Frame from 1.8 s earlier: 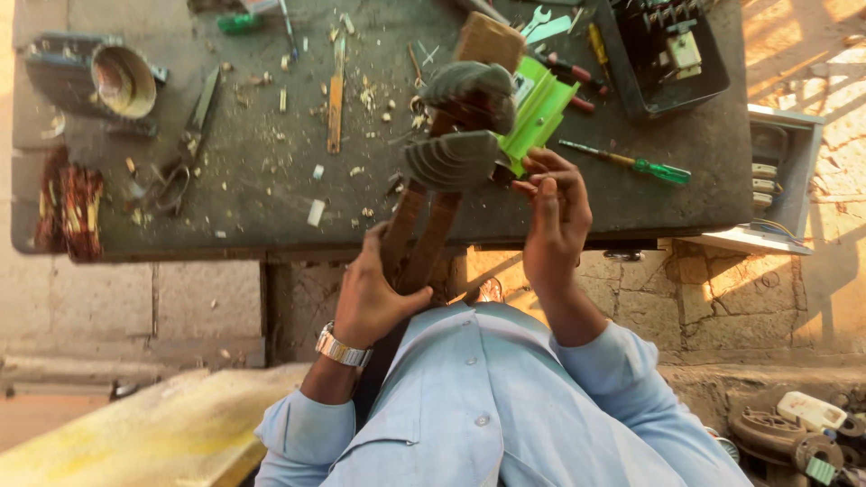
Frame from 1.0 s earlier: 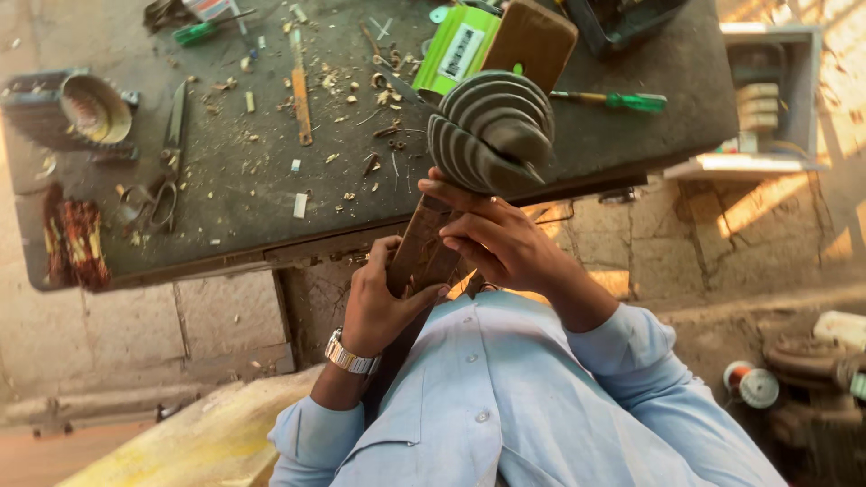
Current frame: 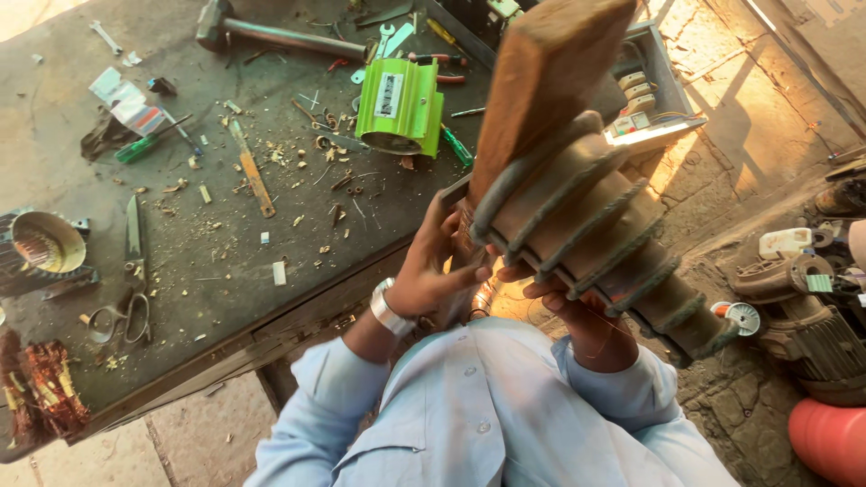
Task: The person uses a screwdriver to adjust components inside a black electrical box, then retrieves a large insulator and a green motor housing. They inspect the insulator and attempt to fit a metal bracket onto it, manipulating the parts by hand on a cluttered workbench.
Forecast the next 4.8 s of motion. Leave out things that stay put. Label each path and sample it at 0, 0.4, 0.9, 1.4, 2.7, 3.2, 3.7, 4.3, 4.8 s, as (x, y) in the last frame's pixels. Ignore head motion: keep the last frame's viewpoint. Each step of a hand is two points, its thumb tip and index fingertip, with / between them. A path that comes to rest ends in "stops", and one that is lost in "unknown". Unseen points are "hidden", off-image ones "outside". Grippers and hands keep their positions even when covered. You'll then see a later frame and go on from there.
wooden coil-winding jig with stepped metal cones: (548, 203) (573, 235) (538, 227) (522, 222) (499, 229) (503, 230) (486, 225) (500, 232) (477, 221)
left hand: (480, 278)/(470, 196) (495, 309)/(524, 188) (539, 318)/(554, 189) (540, 302)/(491, 230) (522, 304)/(450, 221) (526, 304)/(452, 219) (513, 300)/(454, 228) (521, 304)/(457, 230) (509, 292)/(440, 225)
right hand: (541, 290)/(535, 264) (590, 307)/(599, 287) (599, 309)/(640, 319) (698, 201)/(712, 187) (658, 212)/(662, 204) (612, 233)/(621, 226) (603, 240)/(603, 226) (613, 236)/(628, 236) (574, 249)/(570, 233)

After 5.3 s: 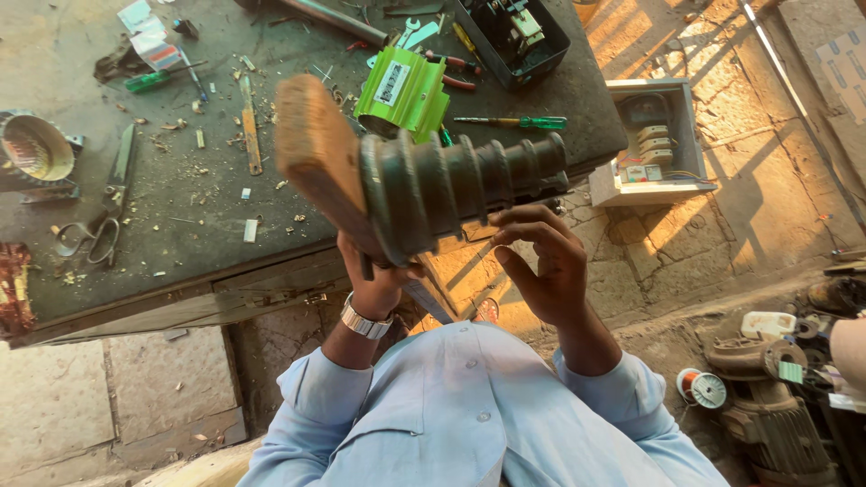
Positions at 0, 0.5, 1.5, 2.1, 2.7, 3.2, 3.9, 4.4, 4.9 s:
wooden coil-winding jig with stepped metal cones: (403, 193) (359, 192) (288, 160) (255, 162) (270, 179) (289, 175) (272, 195) outside outside
left hand: (426, 271)/(391, 218) (390, 278)/(342, 219) (307, 227)/(320, 187) (213, 251)/(195, 154) (293, 269)/(289, 201) (299, 249)/(280, 193) (290, 248)/(239, 194) outside unknown
right hand: (499, 251)/(501, 238) (445, 269)/(466, 217) (344, 276)/(374, 166) (338, 283)/(368, 174) (333, 289)/(389, 172) (343, 288)/(416, 165) (377, 319)/(375, 254) (273, 328)/(238, 222) (243, 256)/(205, 172)

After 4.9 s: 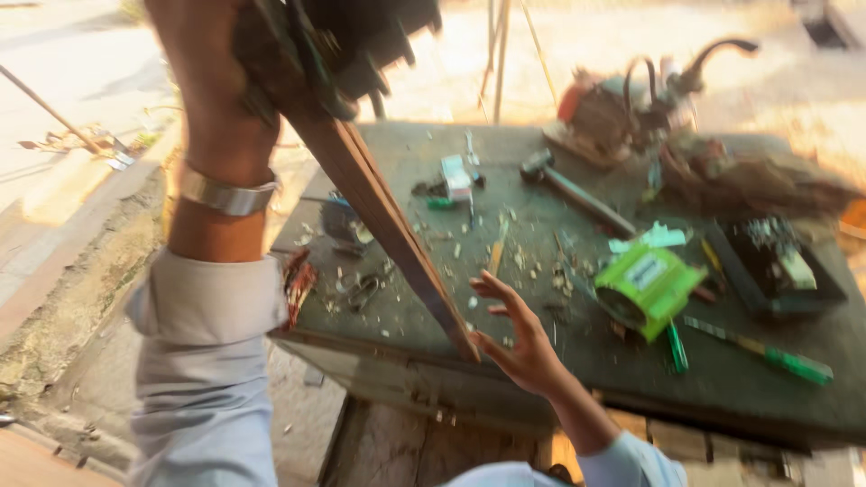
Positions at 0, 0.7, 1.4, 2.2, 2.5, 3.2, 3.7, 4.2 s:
wooden coil-winding jig with stepped metal cones: (322, 101) outside outside outside outside outside outside outside
left hand: outside outside (419, 10)/outside outside outside (393, 9)/outside (388, 134)/(364, 48) (374, 188)/(263, 85)
right hand: (468, 335)/(481, 269) outside (604, 21)/(580, 8) outside outside outside outside outside

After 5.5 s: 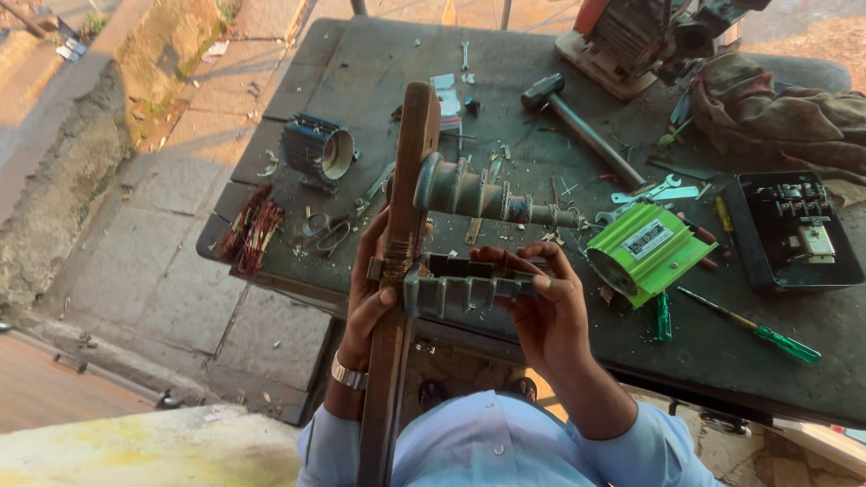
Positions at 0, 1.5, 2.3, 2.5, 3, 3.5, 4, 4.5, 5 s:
wooden coil-winding jig with stepped metal cones: (426, 237) (411, 247) (420, 239) (424, 239) (422, 244) (427, 253) (415, 260) (420, 269) (426, 274)
left hand: (387, 297)/(384, 214) (387, 329)/(372, 282) (386, 329)/(378, 282) (390, 330)/(382, 285) (387, 332)/(380, 288) (388, 342)/(384, 300) (382, 343)/(377, 302) (390, 342)/(388, 303) (391, 341)/(386, 286)
right hand: (539, 279)/(525, 252) (562, 282)/(555, 264) (509, 251)/(502, 224) (534, 252)/(514, 226) (549, 275)/(513, 246) (497, 299)/(495, 303) (554, 320)/(526, 307) (547, 318)/(527, 318) (554, 326)/(517, 361)

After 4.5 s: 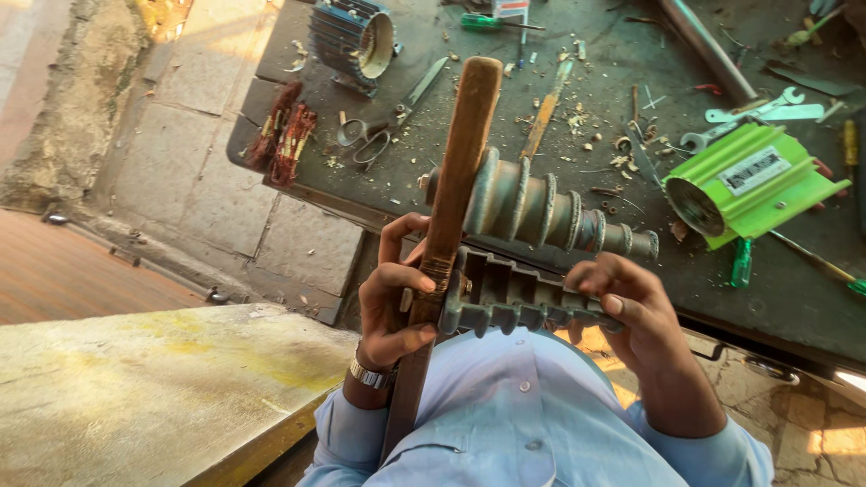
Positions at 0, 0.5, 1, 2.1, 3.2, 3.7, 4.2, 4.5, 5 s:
wooden coil-winding jig with stepped metal cones: (467, 237) (473, 240) (473, 236) (473, 209) (469, 187) (471, 195) (470, 188) (475, 190) (476, 196)
left hand: (432, 332)/(429, 285) (432, 333)/(427, 266) (389, 262)/(408, 192) (440, 290)/(410, 172) (452, 271)/(437, 177) (446, 296)/(442, 185) (439, 281)/(434, 182) (446, 286)/(440, 184) (441, 302)/(449, 187)
right hand: (614, 302)/(586, 293) (619, 307)/(566, 334) (614, 296)/(558, 323) (626, 278)/(560, 300) (615, 246)/(556, 290) (634, 279)/(578, 316) (625, 305)/(599, 264) (616, 292)/(599, 267) (614, 291)/(596, 264)

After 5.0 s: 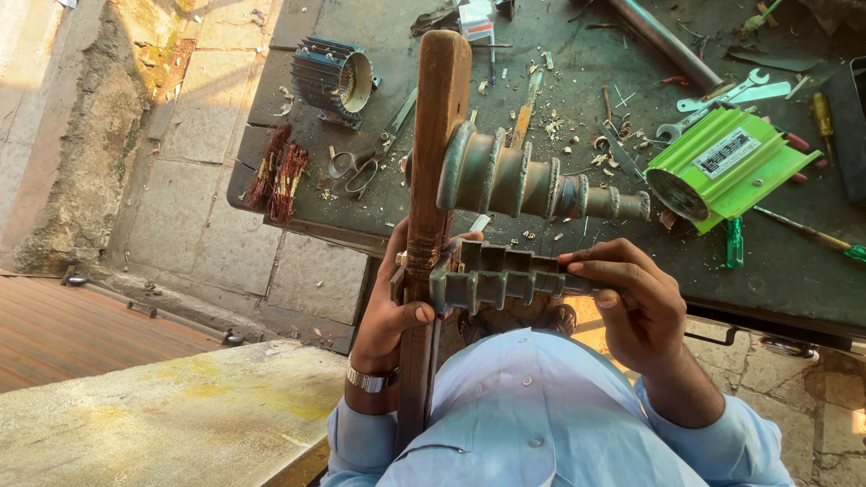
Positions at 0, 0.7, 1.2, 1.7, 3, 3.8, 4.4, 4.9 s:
wooden coil-winding jig with stepped metal cones: (453, 214) (447, 220) (446, 222) (444, 223) (445, 220) (440, 211) (444, 232) (444, 245)
left hand: (429, 319)/(430, 209) (434, 326)/(416, 228) (430, 327)/(418, 231) (430, 335)/(422, 230) (425, 317)/(418, 222) (387, 250)/(405, 225) (392, 270)/(398, 265) (385, 288)/(390, 276)
right hand: (596, 289)/(578, 266) (598, 282)/(576, 269) (593, 294)/(573, 277) (574, 310)/(579, 283) (559, 302)/(577, 280) (556, 294)/(568, 273) (562, 322)/(577, 296) (573, 336)/(587, 308)

